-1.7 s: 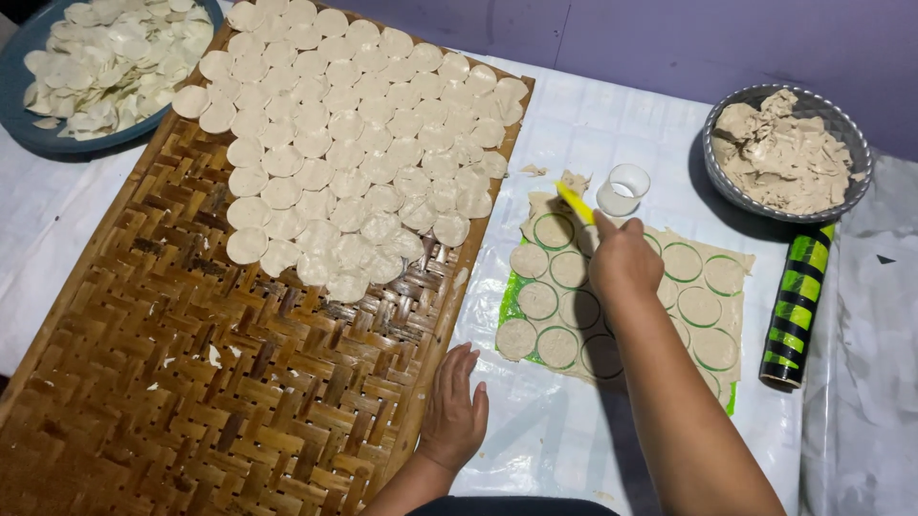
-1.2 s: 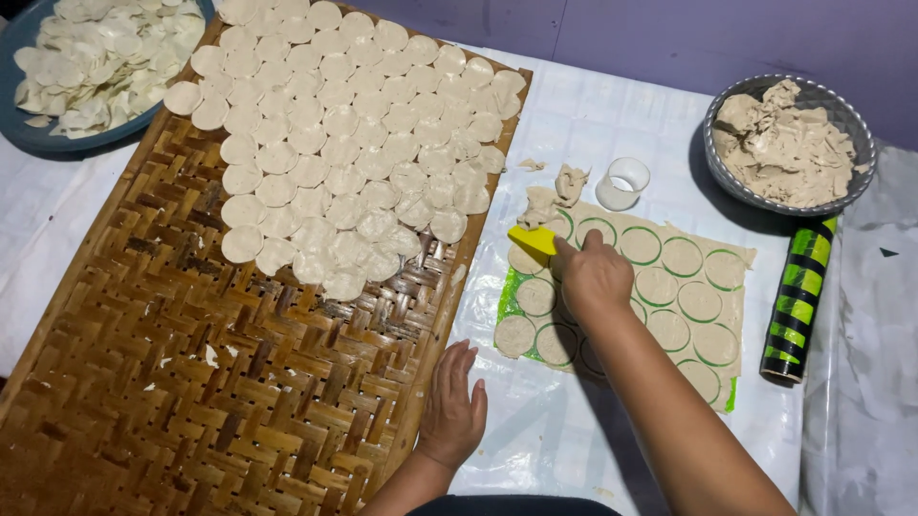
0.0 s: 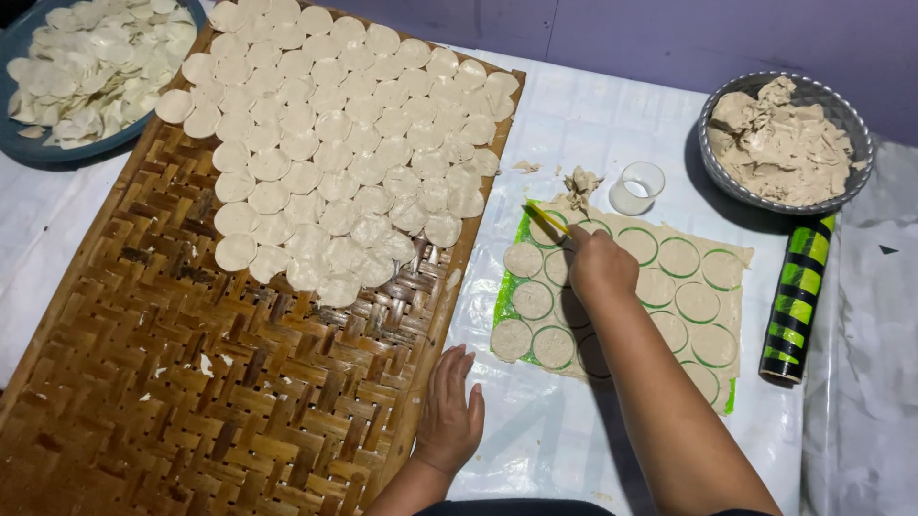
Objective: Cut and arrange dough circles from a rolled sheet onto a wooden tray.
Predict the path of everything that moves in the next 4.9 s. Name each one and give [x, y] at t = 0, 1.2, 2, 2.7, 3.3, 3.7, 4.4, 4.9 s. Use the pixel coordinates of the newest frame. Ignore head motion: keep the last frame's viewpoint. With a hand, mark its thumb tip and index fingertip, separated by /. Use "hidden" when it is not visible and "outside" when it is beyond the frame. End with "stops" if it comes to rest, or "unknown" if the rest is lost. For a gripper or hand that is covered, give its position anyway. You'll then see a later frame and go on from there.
yellow spatula: [546, 224] [705, 242] [767, 443] [764, 413] [786, 407] [766, 391] [779, 349] [781, 365]
left hand: [476, 388]/[469, 353] [476, 389]/[468, 359] [495, 388]/[484, 359] stops
right hand: [580, 249]/[567, 231] [728, 297]/[744, 275] [785, 511]/[787, 471] [764, 457]/[775, 431] [783, 461]/[799, 429] [776, 440]/[776, 412] [807, 387]/[791, 361] [811, 414]/[793, 381]

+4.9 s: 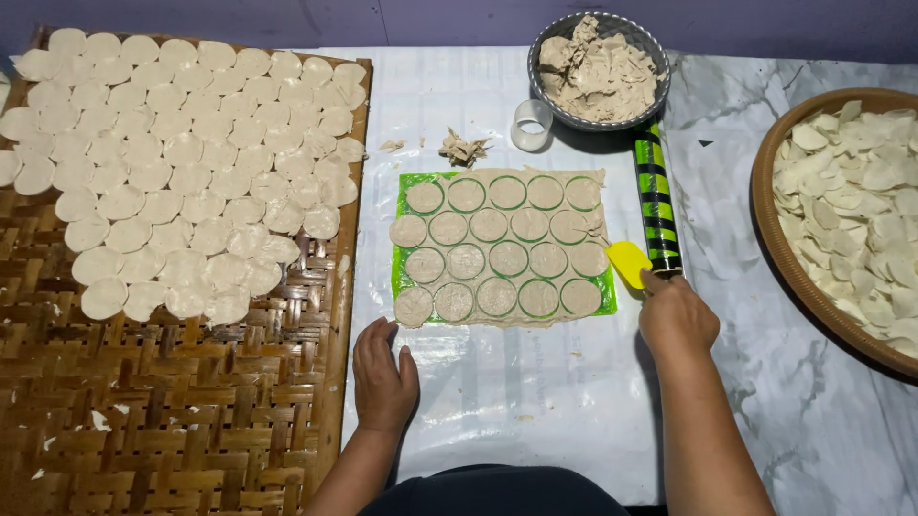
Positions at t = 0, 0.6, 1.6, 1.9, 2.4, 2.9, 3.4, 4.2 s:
yellow spatula: [630, 264] [608, 224] [537, 169] [477, 157] [595, 151] [619, 205] [615, 181] [598, 179]
right hand: [657, 295]/[642, 274] [626, 258]/[619, 240] [559, 203]/[557, 179] [496, 173]/[493, 157] [630, 188]/[615, 164] [633, 219]/[633, 220] [639, 206]/[632, 189] [632, 198]/[615, 182]

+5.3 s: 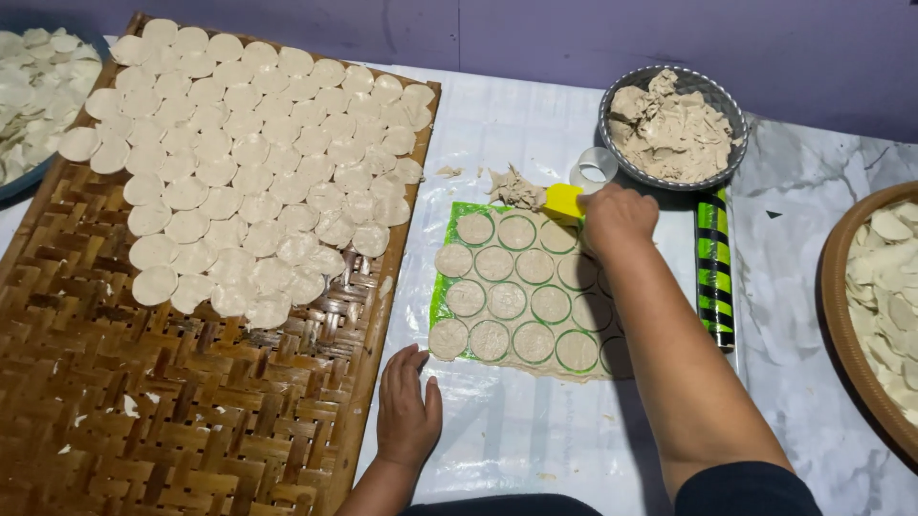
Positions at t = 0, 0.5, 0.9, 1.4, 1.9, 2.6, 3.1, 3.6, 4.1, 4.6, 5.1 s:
yellow spatula: [564, 201] [609, 222] [544, 201] [539, 189] [562, 218] [527, 177] [522, 204] [674, 281] [676, 373] [660, 352] [648, 323]
dough circle: [638, 317] [638, 317] [638, 317] [638, 317] [638, 317] [638, 317] [638, 317] [638, 317] [638, 317] [636, 325] [623, 299]
left hand: [431, 380]/[422, 354] [433, 380]/[422, 354] [431, 381]/[421, 354] [430, 380]/[420, 355] [432, 381]/[421, 355] [430, 382]/[420, 355] [431, 382]/[421, 356] [432, 379]/[422, 354] [430, 381]/[421, 356] [428, 382]/[419, 358] [405, 359]/[407, 344]
right hand: [596, 214]/[581, 203] [625, 250]/[627, 226] [576, 223]/[566, 202] [560, 209]/[553, 196] [594, 235]/[580, 222] [559, 205]/[546, 180] [544, 234]/[536, 219] [692, 323]/[693, 294] [694, 411]/[689, 387] [676, 384]/[674, 365] [671, 362]/[666, 337]

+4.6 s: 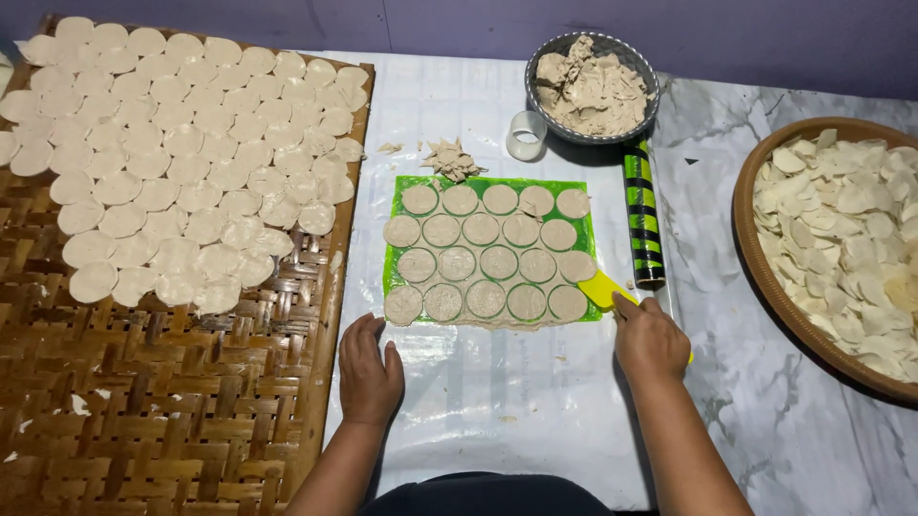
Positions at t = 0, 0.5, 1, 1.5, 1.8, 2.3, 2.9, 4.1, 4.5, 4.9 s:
yellow spatula: [602, 290] [585, 259] [475, 327] [455, 337] [468, 341] [470, 343] [587, 297] [588, 320] [555, 301] [480, 335]
dough circle: [578, 267] [559, 239] [433, 325] [375, 334] [261, 335] [195, 325] [170, 324] stops
dough circle: [568, 302] [568, 302] [568, 302] [568, 302] [568, 302] [568, 302] [568, 302] [558, 298] [532, 286] [441, 333]
left hand: [390, 343]/[378, 321] [366, 325]/[367, 312] [354, 299]/[403, 293] [314, 317]/[343, 302] [193, 326]/[212, 308] [122, 330]/[130, 315] [361, 346]/[337, 308] [401, 352]/[384, 315] [346, 327]/[373, 306] [359, 309]/[416, 299]
right hand: [619, 316]/[616, 299] [608, 291]/[602, 269] [519, 350]/[489, 325] [495, 363]/[473, 341] [508, 365]/[488, 342] [511, 368]/[494, 343] [607, 332]/[602, 313] [610, 348]/[603, 330] [586, 333]/[574, 307] [527, 359]/[499, 335]

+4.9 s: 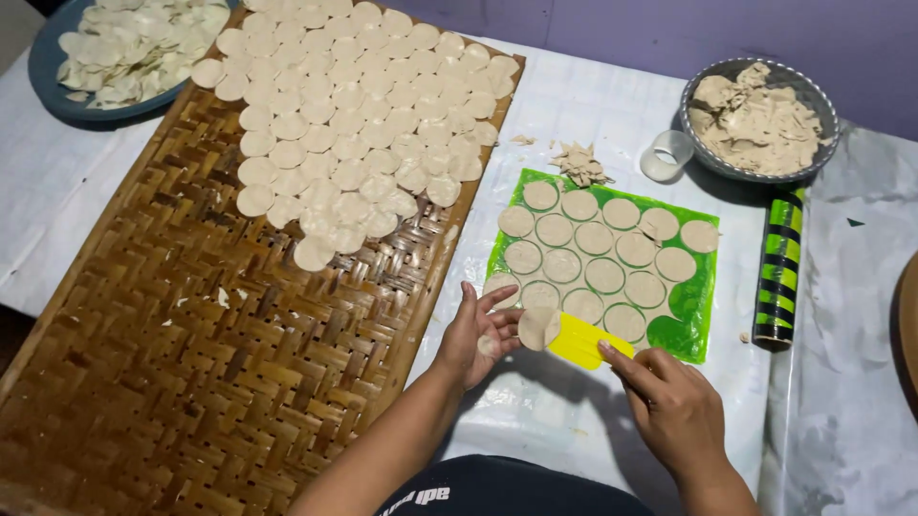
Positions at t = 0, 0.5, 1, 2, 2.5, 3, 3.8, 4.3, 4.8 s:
yellow spatula: [579, 341] [580, 344] [620, 351] [658, 331] [694, 302] [701, 262] [602, 263] [522, 311] [569, 327]
dough circle: [538, 328] [439, 310] [303, 252] [279, 237] stops
dough circle: [700, 235] [700, 235] [700, 235] [700, 235] [700, 235] [700, 235] [575, 242] [487, 302] [329, 272]
left hand: [463, 283]/[517, 289] [393, 291]/[421, 273] [256, 237]/[266, 220] [309, 260]/[288, 228] [489, 342]/[475, 300] [485, 338]/[471, 300] [438, 272]/[473, 268] [429, 273]/[461, 267] [269, 261]/[291, 244]
right hand: [624, 380]/[601, 347] [611, 381]/[602, 354] [652, 385]/[648, 358] [685, 368]/[682, 347] [707, 329]/[708, 319] [721, 291]/[713, 285] [639, 295]/[626, 267] [563, 341]/[538, 319] [604, 360]/[591, 334]

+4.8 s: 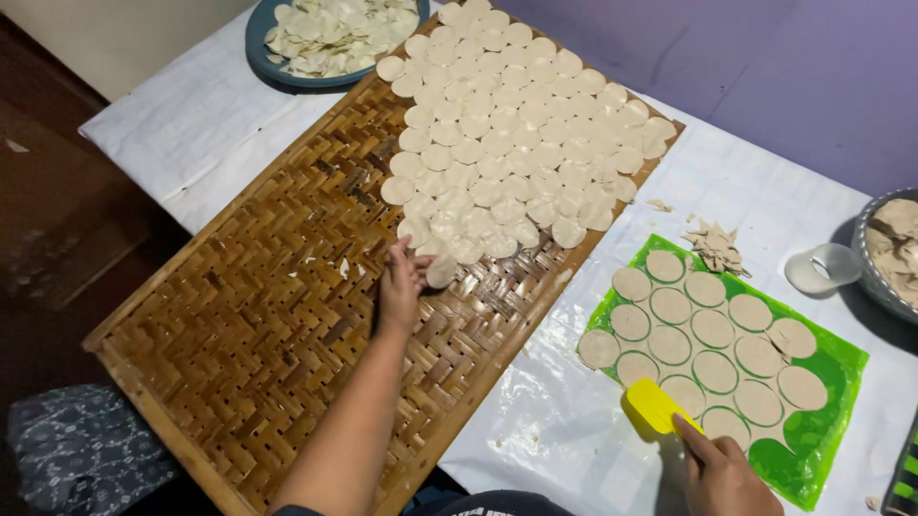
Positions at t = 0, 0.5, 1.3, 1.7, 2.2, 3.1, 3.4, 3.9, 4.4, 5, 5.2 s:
yellow spatula: [654, 406] [667, 416] [725, 421] [827, 440] [820, 413] [657, 384] [634, 391] [640, 398] [638, 407] [829, 389] [828, 376]
dough circle: [440, 272] [390, 222] [392, 213] stops
dough circle: [802, 387] [802, 387] [802, 387] [802, 387] [806, 376] [610, 362] [564, 348] [489, 276] [491, 268] stops
left hand: [393, 246]/[411, 234] [340, 195]/[355, 192] [531, 305]/[515, 253] [584, 386]/[581, 336] [578, 376]/[575, 333] [547, 309]/[587, 319] [527, 315]/[548, 306] [460, 266]/[463, 244] [478, 268]/[458, 232] [585, 376]/[577, 323] [583, 378]/[574, 328]
right hand: [685, 455]/[679, 422] [699, 467]/[694, 434] [748, 477]/[747, 446] [834, 477]/[841, 464] [845, 452]/[843, 439] [700, 431]/[679, 394] [669, 434]/[652, 406] [673, 445]/[663, 413] [673, 458]/[663, 422] [843, 422]/[846, 409] [848, 407]/[847, 395]

